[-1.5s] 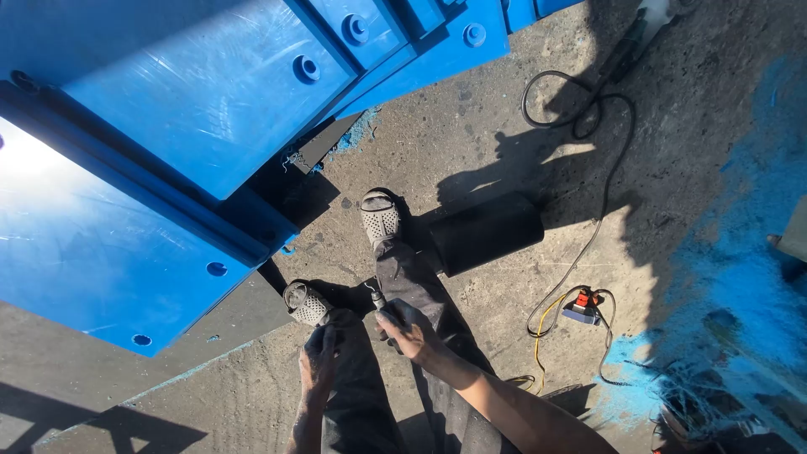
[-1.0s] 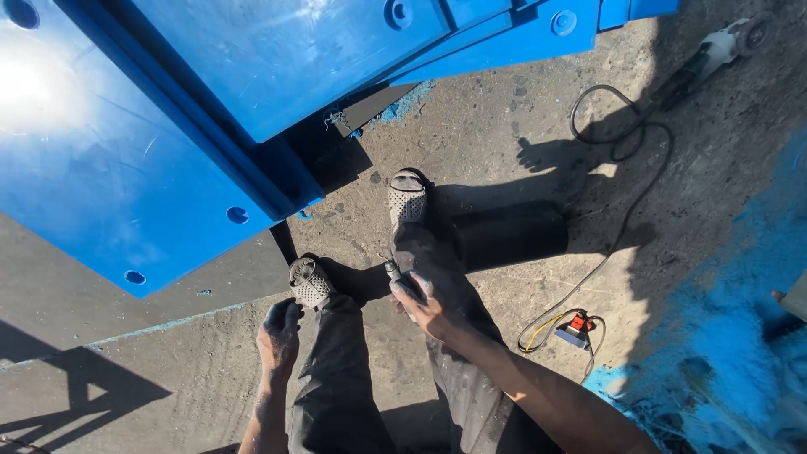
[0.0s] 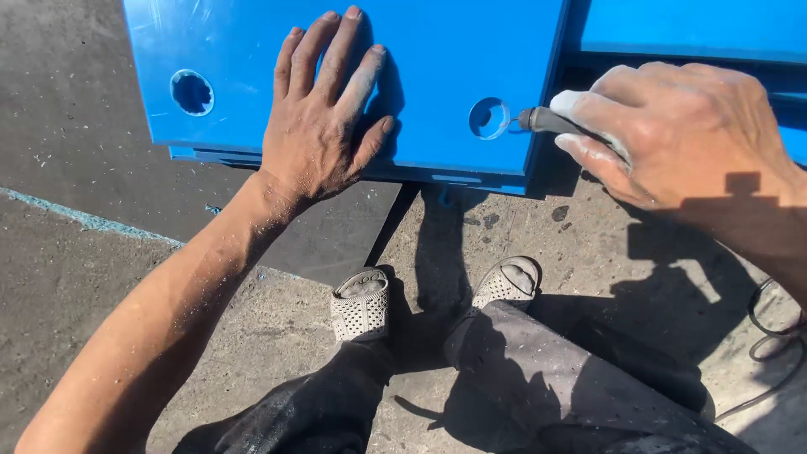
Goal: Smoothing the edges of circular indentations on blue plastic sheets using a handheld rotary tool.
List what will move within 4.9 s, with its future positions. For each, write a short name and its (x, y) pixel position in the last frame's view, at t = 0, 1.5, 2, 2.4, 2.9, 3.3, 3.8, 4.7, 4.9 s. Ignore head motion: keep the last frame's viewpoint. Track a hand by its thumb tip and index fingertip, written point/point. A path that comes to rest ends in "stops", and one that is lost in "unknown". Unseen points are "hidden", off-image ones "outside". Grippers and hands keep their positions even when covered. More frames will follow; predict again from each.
handheld deburring tool: (561, 122) (533, 121) (564, 61) (610, 94) (573, 98) (573, 94) (611, 108) (681, 134) (656, 165)
left hand: (391, 121)/(378, 48) (412, 65)/(388, 5) (420, 73)/outside (421, 71)/outside (410, 68)/(386, 7) (407, 67)/(384, 18) (411, 49)/(376, 30) (487, 102)/(480, 70) (495, 82)/(511, 29)
right hand: (571, 148)/(575, 101) (543, 141)/(555, 129) (571, 71)/(591, 42) (609, 128)/(626, 66) (602, 130)/(608, 86) (631, 98)/(596, 60) (527, 89)/(553, 101) (702, 142)/(692, 125) (658, 181)/(665, 150)

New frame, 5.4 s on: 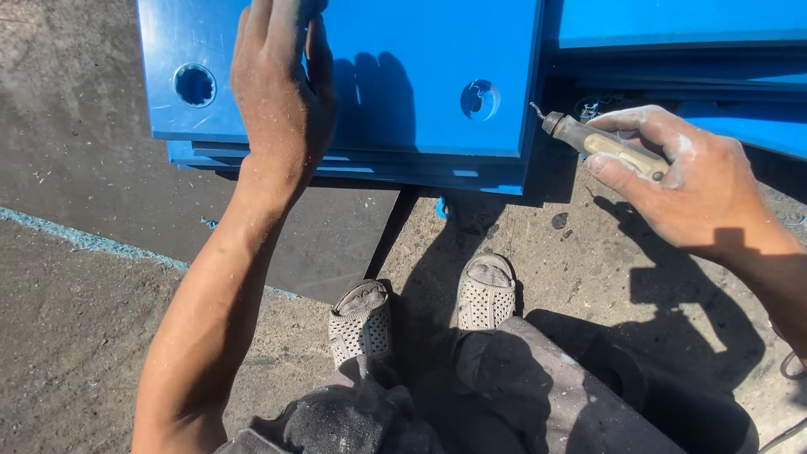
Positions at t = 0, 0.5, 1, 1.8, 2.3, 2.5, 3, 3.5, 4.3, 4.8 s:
handheld deburring tool: (599, 143) (491, 84) (528, 125) (198, 101) (181, 77) (224, 89) (210, 132) (212, 61) (570, 28) outside
blue plastic sheet with four corner holes: (343, 53) (343, 53) (343, 53) (343, 53) (343, 53) (343, 53) (343, 53) (343, 53) outside outside
left hand: (305, 39)/(309, 4) (315, 68)/(262, 2) (316, 66)/(267, 3) (185, 142)/(155, 120) (182, 155)/(153, 130) (194, 158)/(164, 131) (217, 152)/(172, 122) (205, 156)/(166, 129) (348, 161)/(357, 122) (497, 182)/(515, 158)
right hand: (598, 168)/(609, 127) (500, 106)/(515, 61) (549, 106)/(563, 76) (218, 105)/(195, 74) (195, 70)/(204, 41) (233, 82)/(248, 51) (221, 118)/(227, 119) (212, 64)/(223, 23) (568, 40)/(589, 41) outside

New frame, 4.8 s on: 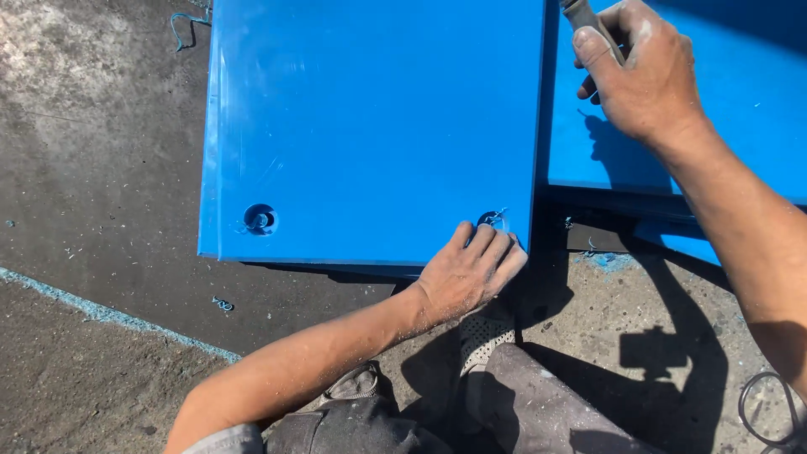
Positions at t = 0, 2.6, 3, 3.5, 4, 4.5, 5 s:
handheld deburring tool: (589, 25) (541, 81) (557, 106) (537, 95) (563, 121) (523, 104) (573, 81)
blue plastic sheet with four corner holes: (378, 107) (324, 154) stops
left hand: (499, 258)/(514, 239) (483, 212)/(473, 147) (479, 193)/(469, 151) (482, 198)/(471, 153) (480, 188)/(474, 150) (472, 193)/(461, 176) (466, 196)/(464, 182)
right hand: (579, 36)/(590, 35) (658, 92)/(672, 85) (588, 106)/(597, 100) (575, 88)/(559, 76) (592, 126)/(619, 127) (548, 109)/(566, 102) (583, 84)/(599, 79)

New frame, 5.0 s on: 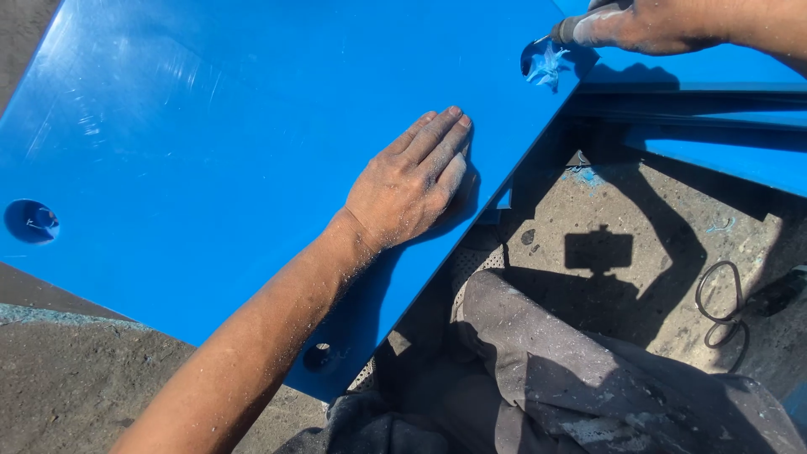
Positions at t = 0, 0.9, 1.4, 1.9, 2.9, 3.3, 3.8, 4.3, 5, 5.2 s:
handheld deburring tool: (574, 28) (614, 5) (560, 92) (524, 7) (557, 65) (510, 86) (531, 81) (553, 76) outside outside
blue plastic sheet with four corner holes: (275, 126) (248, 154) (234, 164) (239, 149) (238, 146) (238, 146) (244, 147) (240, 176) (258, 194) (256, 194)
left hand: (454, 178)/(451, 159) (430, 234)/(429, 181) (419, 269)/(433, 201) (450, 215)/(471, 147) (459, 209)/(471, 161) (456, 213)/(478, 163) (460, 216)/(470, 161) (470, 231)/(493, 180) outside (305, 3)/outside
right hand: (587, 32)/(603, 25) (562, 67)/(588, 31) (574, 108)/(571, 54) (581, 25)/(587, 6) (560, 105)/(593, 73) (541, 97)/(565, 61) (560, 58)/(592, 62) (531, 108)/(564, 85) outside outside

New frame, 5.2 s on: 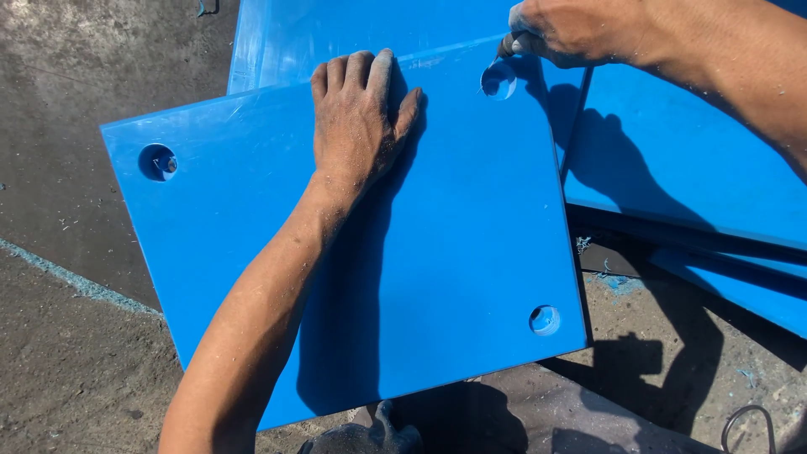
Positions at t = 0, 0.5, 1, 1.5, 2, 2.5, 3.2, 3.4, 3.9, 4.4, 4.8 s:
handheld deburring tool: (511, 44) (512, 103) (545, 39) (520, 65) (577, 281) (565, 399) (562, 249) (559, 258) (681, 31) (530, 263) (468, 329)
blue plastic sheet with four corner holes: (351, 232) (341, 229) (338, 229) (338, 233) (341, 285) (353, 278) (433, 41) (421, 45) outside hidden hidden
blue plastic sheet with four corner holes: (391, 25) (391, 25) (391, 25) (391, 25) (391, 25) (391, 25) (391, 25) (391, 25) (391, 25) (391, 25) (380, 150)
left hand: (417, 92)/(381, 52) (395, 72)/(375, 49) (396, 72)/(374, 47) (388, 72)/(371, 47) (256, 242)/(214, 207) unknown
right hand: (542, 52)/(560, 29) (542, 99)/(561, 107) (542, 48)/(582, 52) (543, 57)/(571, 81) (547, 288)/(576, 281) (539, 397)/(541, 365) (560, 261)/(573, 218) (559, 258)/(573, 221) (656, 63)/(682, 20) (503, 282)/(512, 252) (477, 330)/(466, 286)

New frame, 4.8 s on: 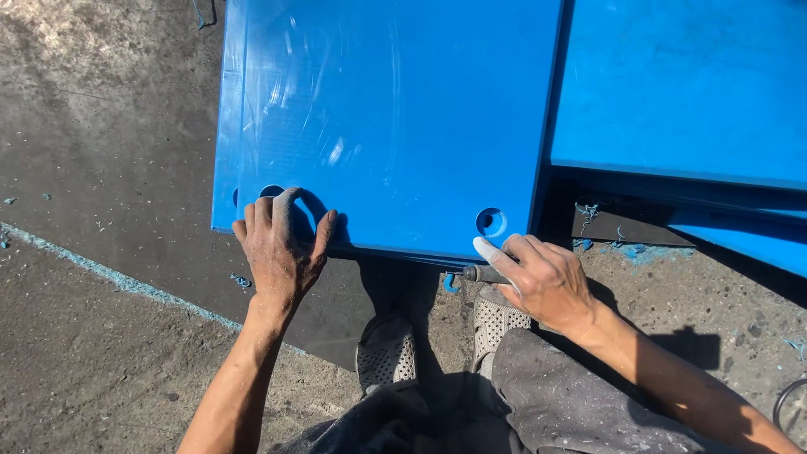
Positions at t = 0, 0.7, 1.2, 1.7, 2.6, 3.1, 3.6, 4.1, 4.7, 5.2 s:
handheld deburring tool: (489, 274) (513, 238) (476, 320) hidden hidden outside outside outside (469, 8) (495, 247)
blue plastic sheet with four corner holes: (397, 101) (392, 80) (365, 126) (334, 123) (332, 125) (332, 125) (332, 125) (332, 125) (325, 139) (327, 175)
left hand: (333, 217)/(293, 190) (333, 215)/(314, 202) (258, 254)/(247, 255) (412, 156)/(400, 94) (416, 123)/(402, 51) (423, 118)/(408, 47) (423, 122)/(406, 47) (423, 118)/(404, 53) (392, 325)/(373, 271) (206, 181)/(173, 143)
right hand: (500, 277)/(485, 231) (500, 263)/(515, 227) (471, 332)/(468, 293) unknown

